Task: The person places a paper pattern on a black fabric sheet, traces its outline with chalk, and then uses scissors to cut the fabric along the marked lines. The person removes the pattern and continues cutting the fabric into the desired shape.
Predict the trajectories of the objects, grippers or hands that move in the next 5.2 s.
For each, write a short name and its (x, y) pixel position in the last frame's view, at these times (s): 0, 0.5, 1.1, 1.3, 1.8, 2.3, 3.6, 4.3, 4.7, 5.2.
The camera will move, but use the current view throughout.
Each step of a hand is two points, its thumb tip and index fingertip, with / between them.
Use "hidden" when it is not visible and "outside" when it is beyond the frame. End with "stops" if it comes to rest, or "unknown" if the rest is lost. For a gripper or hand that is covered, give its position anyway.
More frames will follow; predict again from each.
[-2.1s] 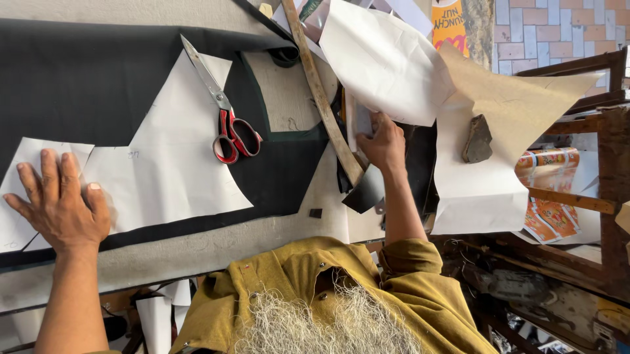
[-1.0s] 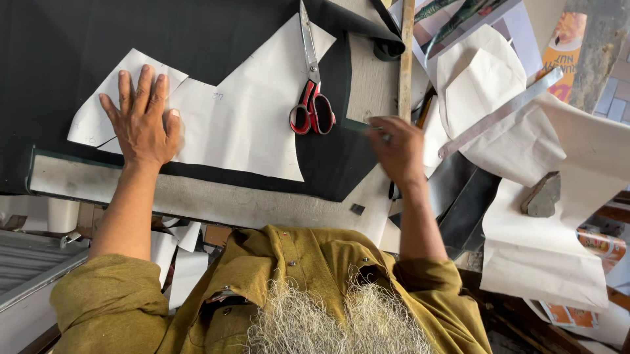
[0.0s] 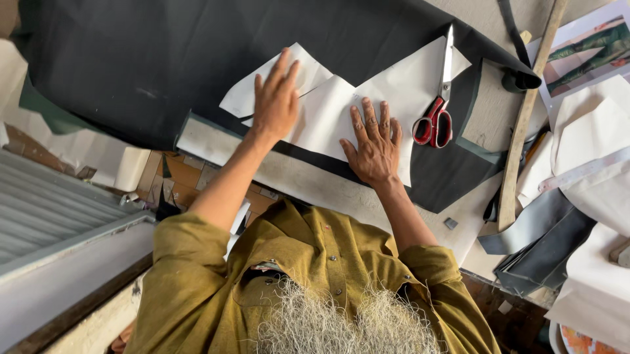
red-handled scissors: (444, 93) (444, 93) (444, 93) (444, 93) (444, 93) (444, 93) (444, 93) (449, 99) (484, 174) (408, 265)
small white paper pattern piece: (271, 84) (283, 79) (286, 76) (285, 75) (285, 69) (284, 65) (263, 51) stops
left hand: (297, 89)/(298, 59) (269, 69)/(261, 35) (266, 56)/(262, 44) (265, 55)/(260, 44) (263, 50)/(257, 41) (263, 47)/(258, 39) (391, 122)/(402, 106) (410, 157)/(433, 99) (405, 159)/(433, 100) (398, 160)/(423, 102)
right hand: (342, 143)/(353, 108) (346, 138)/(357, 105) (345, 141)/(354, 109) (344, 141)/(351, 109) (318, 138)/(330, 100) (314, 134)/(327, 98) (374, 167)/(403, 142) (437, 127)/(455, 123) (468, 196)/(463, 211) (429, 290)/(397, 300)

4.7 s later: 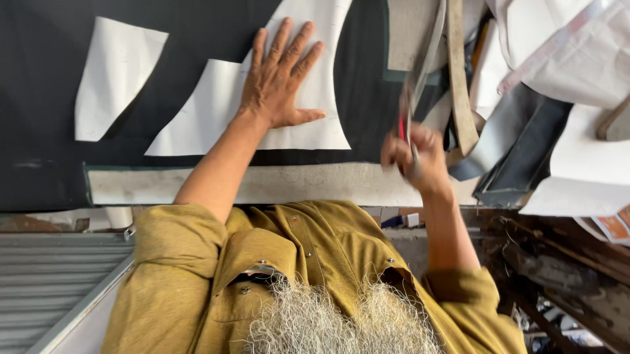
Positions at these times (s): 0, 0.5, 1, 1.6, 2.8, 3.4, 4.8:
red-handled scissors: (408, 102) (370, 218) (371, 206) (372, 204) (375, 201) (376, 201) (365, 180)
left hand: (324, 119)/(322, 40) (318, 121)/(313, 47) (319, 120)/(315, 47) (317, 120)/(311, 45) (319, 122)/(309, 52) (318, 123)/(308, 55) (326, 123)/(313, 55)
right hand: (390, 142)/(393, 157) (392, 239)/(369, 255) (379, 230)/(372, 240) (378, 229)/(381, 236) (384, 227)/(385, 234) (387, 226)/(386, 236) (361, 205)/(373, 220)

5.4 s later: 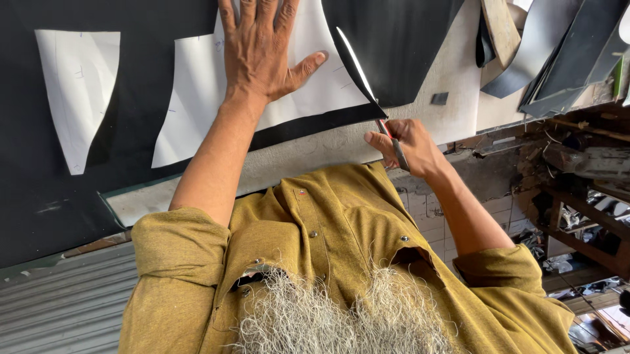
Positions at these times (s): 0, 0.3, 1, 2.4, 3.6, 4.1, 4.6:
red-handled scissors: (374, 104) (368, 97) (379, 82) (389, 83) (379, 29) (384, 3) outside
left hand: (330, 55)/outside (334, 50)/outside (358, 50)/outside unknown
right hand: (368, 134)/(386, 149) (362, 134)/(378, 153) (365, 110)/(370, 129) (375, 109)/(376, 126) (358, 34)/(360, 82) (360, 9)/(360, 57) outside/(382, 52)

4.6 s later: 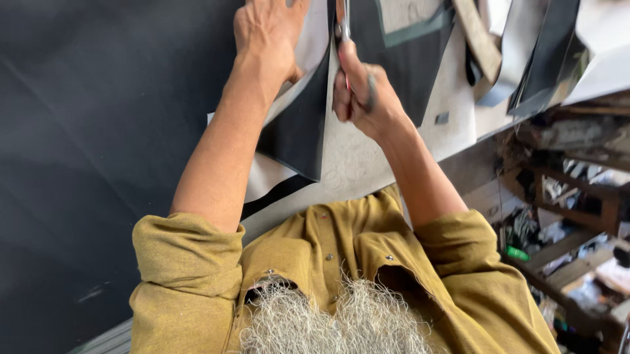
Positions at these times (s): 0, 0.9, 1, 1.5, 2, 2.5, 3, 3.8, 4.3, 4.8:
red-handled scissors: (343, 28) outside outside outside outside (428, 11) (433, 16) stops
left hand: (295, 77)/outside (264, 54)/outside (264, 56)/outside (268, 48)/outside (270, 52)/outside (268, 50)/outside (281, 76)/(299, 12) (313, 102)/(302, 40) (251, 163)/(257, 126) (245, 131)/(300, 105)
right hand: (352, 44)/(346, 88) outside outside outside outside (439, 54)/(451, 46) (353, 145)/(340, 139) (312, 93)/(309, 63) (325, 116)/(314, 70) (337, 116)/(317, 75)

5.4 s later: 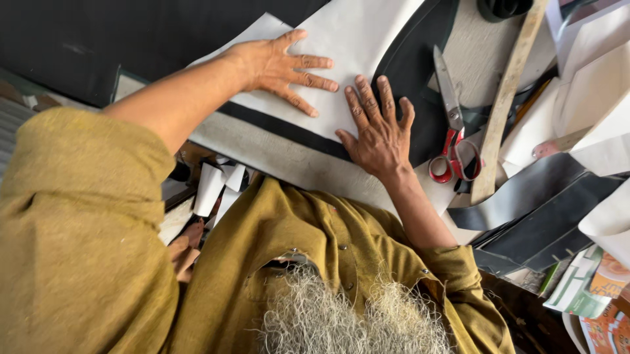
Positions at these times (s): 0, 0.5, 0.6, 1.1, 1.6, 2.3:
left hand: (251, 74)/(315, 115) (265, 66)/(319, 114) (266, 64)/(320, 115) (264, 77)/(322, 116) (262, 82)/(321, 117) (266, 77)/(321, 117)
right hand: (339, 133)/(350, 90) (336, 97)/(365, 28) (351, 91)/(387, 11) (365, 109)/(397, 7) (368, 108)/(397, 8) (360, 97)/(401, 10)

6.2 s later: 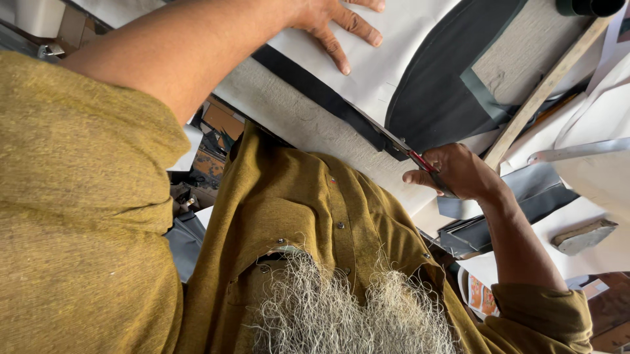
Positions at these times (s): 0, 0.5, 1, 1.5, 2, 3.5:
red-handled scissors: (402, 147) (389, 135) (377, 124) (356, 112) (338, 101) (364, 142)
right hand: (406, 181)/(421, 179) (391, 170)/(411, 169) (376, 158)/(393, 154) (358, 146)/(385, 146) (334, 134)/(367, 137) (347, 172)/(367, 187)

